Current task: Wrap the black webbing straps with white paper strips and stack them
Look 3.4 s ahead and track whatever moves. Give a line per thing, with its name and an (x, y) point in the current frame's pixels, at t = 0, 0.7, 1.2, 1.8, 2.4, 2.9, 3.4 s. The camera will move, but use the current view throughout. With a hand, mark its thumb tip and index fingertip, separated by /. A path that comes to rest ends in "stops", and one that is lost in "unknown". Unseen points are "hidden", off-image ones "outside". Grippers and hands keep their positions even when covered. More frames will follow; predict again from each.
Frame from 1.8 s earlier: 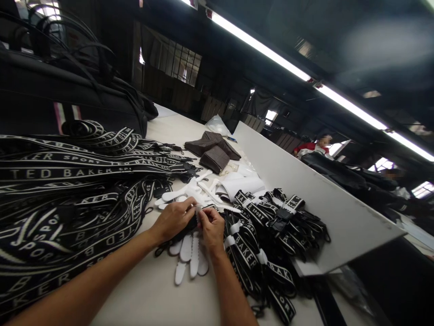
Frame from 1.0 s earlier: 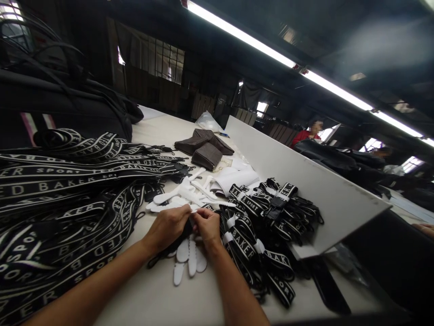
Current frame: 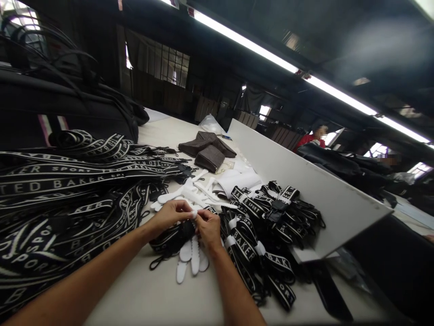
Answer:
black lettered webbing strap: (178, 235) (191, 218) (196, 220) (193, 243) (184, 238) (215, 211) (291, 185)
white paper strip: (193, 214) (194, 207) (196, 219) (198, 230) (189, 225) (223, 192) (287, 189)
left hand: (196, 214)/(191, 215) (194, 201)/(193, 204) (196, 213)/(197, 219) (200, 225)/(196, 228) (192, 218)/(187, 221) (220, 182)/(209, 182) (239, 194)/(237, 201)
right hand: (194, 212)/(192, 216) (202, 203)/(197, 217) (203, 211)/(198, 228) (203, 224)/(198, 239) (197, 220)/(194, 236) (213, 204)/(212, 192) (286, 192)/(297, 186)

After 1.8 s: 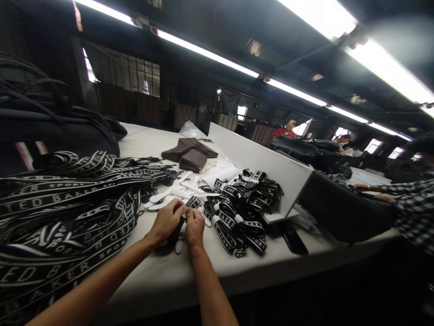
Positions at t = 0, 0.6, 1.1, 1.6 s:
black lettered webbing strap: (182, 223) (174, 220) (191, 189) (255, 169)
white paper strip: (184, 213) (176, 210) (195, 176) (252, 173)
left hand: (185, 207)/(182, 211) (178, 203)/(175, 206) (190, 168)/(185, 172) (216, 184)/(216, 189)
right hand: (188, 209)/(186, 220) (183, 206)/(182, 219) (187, 183)/(189, 180) (251, 175)/(259, 169)

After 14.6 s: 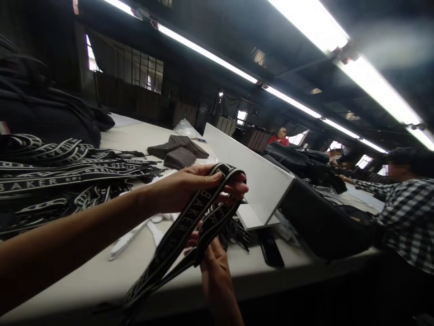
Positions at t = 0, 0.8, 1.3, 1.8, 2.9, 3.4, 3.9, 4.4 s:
black lettered webbing strap: (212, 195) (194, 211) (178, 202) (195, 207) (159, 202) (124, 171) (103, 172) (119, 174)
left hand: (226, 176)/(241, 178) (209, 143)/(217, 151) (201, 133)/(205, 145) (174, 238)/(169, 246) (166, 195)/(167, 202) (132, 168)/(129, 167) (108, 169)/(107, 170) (124, 173)/(126, 175)
right hand: (209, 243)/(196, 229) (204, 222)/(192, 219) (163, 232)/(163, 231) (221, 183)/(223, 176) (180, 178)/(173, 171) (153, 188)/(152, 187) (119, 200)/(122, 204) (154, 199)/(151, 206)

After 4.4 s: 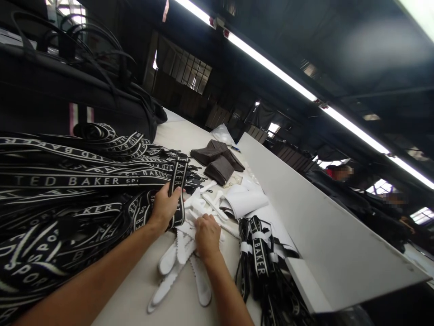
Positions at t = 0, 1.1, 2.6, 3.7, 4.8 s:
black lettered webbing strap: (177, 188) (180, 193) (193, 212) (206, 211) (210, 221)
white paper strip: hidden (203, 223) (205, 214) (231, 207) (221, 229)
left hand: (182, 188)/(182, 189) (187, 191)/(186, 191) (205, 210)/(198, 201) (213, 206)/(211, 201) (216, 214)/(217, 207)
right hand: (199, 221)/(195, 228) (206, 226)/(205, 237) (202, 217)/(203, 230) (223, 210)/(221, 212) (221, 211)/(218, 205)

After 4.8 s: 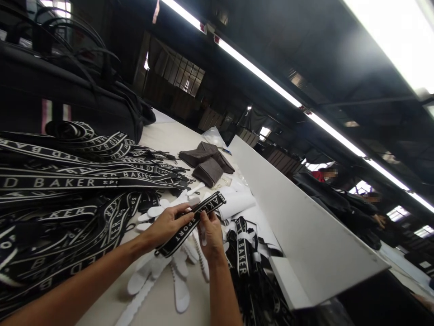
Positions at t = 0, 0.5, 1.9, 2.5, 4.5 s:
black lettered webbing strap: (191, 223) (184, 215) (177, 236) (179, 246) hidden
white paper strip: (203, 230) (195, 222) (186, 217) (190, 223) hidden
left hand: (197, 215)/(199, 209) (188, 207)/(188, 205) (184, 215)/(184, 220) (181, 225)/(184, 230) unknown
right hand: (202, 212)/(200, 206) (194, 215)/(198, 209) (188, 218)/(189, 221) (187, 223)/(188, 224) unknown

